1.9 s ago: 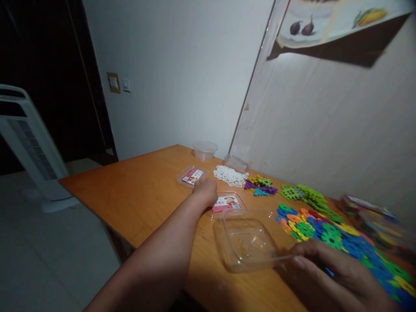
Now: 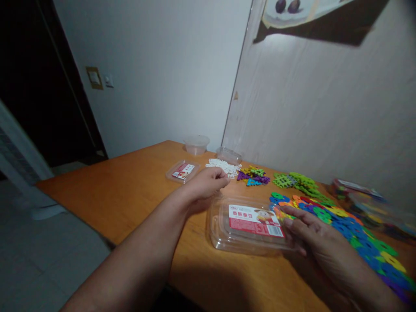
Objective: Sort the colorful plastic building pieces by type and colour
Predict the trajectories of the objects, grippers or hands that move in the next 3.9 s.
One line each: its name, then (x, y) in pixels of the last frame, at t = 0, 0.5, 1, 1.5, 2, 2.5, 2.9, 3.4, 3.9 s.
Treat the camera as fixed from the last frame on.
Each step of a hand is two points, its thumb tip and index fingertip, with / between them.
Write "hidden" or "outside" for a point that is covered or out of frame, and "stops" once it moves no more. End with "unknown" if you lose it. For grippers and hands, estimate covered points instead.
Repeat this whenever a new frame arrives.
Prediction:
clear rectangular plastic container: (248, 236) (246, 238) (245, 236) (248, 233) (249, 232) (248, 230) (248, 232) (246, 230) (234, 229)
clear lid with pink label: (252, 222) (248, 225) (247, 223) (250, 219) (250, 218) (249, 217) (250, 219) (249, 218) (241, 216)
left hand: (230, 181)/(226, 185) (227, 194)/(215, 200) (226, 200)/(222, 194) (230, 197)/(226, 194) (230, 194)/(224, 195) (233, 197)/(222, 200) (234, 197)/(223, 198) (235, 196)/(224, 199) (236, 195)/(225, 198)
right hand: (285, 217)/(280, 207) (276, 216)/(272, 204) (274, 218)/(268, 207) (273, 212)/(271, 207) (285, 209)/(272, 208) (275, 210)/(268, 212) (274, 211)/(269, 212) (277, 232)/(272, 207) (260, 254)/(245, 228)

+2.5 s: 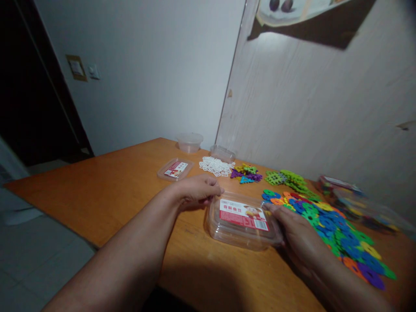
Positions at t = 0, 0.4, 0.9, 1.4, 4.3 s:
clear rectangular plastic container: (241, 228) (242, 229) (239, 228) (228, 227) (247, 213)
clear lid with pink label: (242, 215) (243, 216) (242, 216) (234, 214) (250, 198)
right hand: (267, 207)/(260, 209) (266, 208)/(262, 209) (269, 228)/(265, 204) (253, 250)/(238, 225) (280, 215)/(274, 207)

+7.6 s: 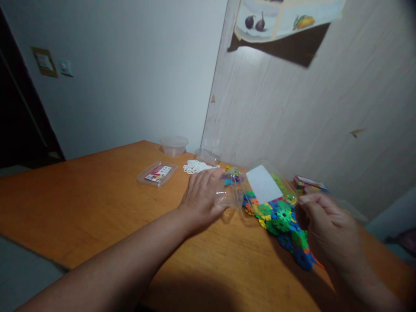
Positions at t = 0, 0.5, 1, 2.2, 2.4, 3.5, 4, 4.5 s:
clear rectangular plastic container: (231, 191) (227, 197) (223, 199) (197, 179) (175, 169) (133, 163) (132, 160) (132, 160)
clear lid with pink label: (267, 186) (273, 183) (260, 187) (205, 159) (185, 150) (132, 154) (132, 150) (132, 150)
left hand: (226, 203)/(228, 174) (222, 214)/(218, 184) (212, 196)/(208, 178) (184, 165)/(180, 174) (167, 156)/(165, 164) (122, 156)/(123, 164) (168, 180)/(165, 176) (159, 180)/(159, 181)
right hand: (301, 198)/(302, 212) (305, 200)/(301, 203) (292, 200)/(291, 206) unknown

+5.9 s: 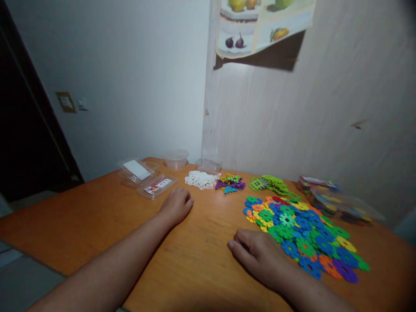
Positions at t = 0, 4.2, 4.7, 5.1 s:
pile of multicolored triangular pieces: (230, 183) hidden (189, 241) (181, 235)

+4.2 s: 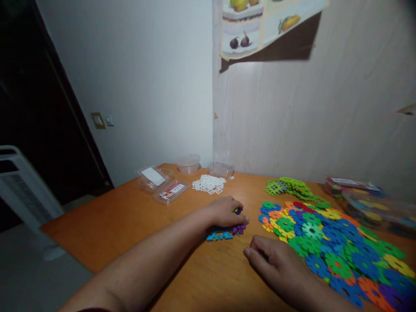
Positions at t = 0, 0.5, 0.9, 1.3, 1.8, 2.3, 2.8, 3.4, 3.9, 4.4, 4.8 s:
pile of multicolored triangular pieces: hidden (201, 249) (194, 242) stops
lime green triangular piece: hidden (203, 242) (201, 238) (201, 238) (201, 238) (194, 242) (226, 212) (200, 222) stops
lime green triangular piece: hidden hidden hidden hidden hidden hidden (217, 236) (205, 240) (228, 206) (232, 210) (234, 210)
right hand: (249, 250)/(259, 264) (248, 250)/(260, 264) (249, 248)/(258, 263) (248, 252)/(250, 258) (205, 253)/(202, 225) (201, 253)/(199, 241) (228, 216)/(234, 214) (207, 250)/(207, 234) (228, 209)/(231, 204) (234, 206)/(238, 208) (238, 203)/(242, 202)

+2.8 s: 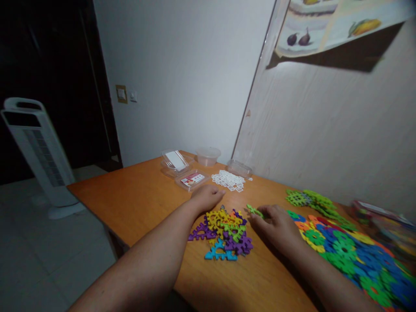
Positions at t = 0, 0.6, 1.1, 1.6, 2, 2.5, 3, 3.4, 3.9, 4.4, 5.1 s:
lime green triangular piece: (254, 211) (252, 215) (252, 215) (252, 215) (252, 215) (252, 215) (254, 219) (257, 217) (254, 216) (256, 214) (256, 220)
lime green triangular piece: (237, 231) (234, 233) (260, 205) (258, 209) (260, 210) (260, 215) (258, 218) (261, 217) (258, 217) (258, 212) (255, 214)
right hand: (253, 215)/(256, 214) (239, 243)/(236, 227) (260, 208)/(258, 203) (261, 206)/(262, 209) (266, 204)/(267, 205) (266, 210)/(268, 216) (270, 229)/(254, 211) (267, 224)/(262, 218) (258, 224)/(256, 211) (261, 221)/(259, 216) (264, 223)/(253, 210)

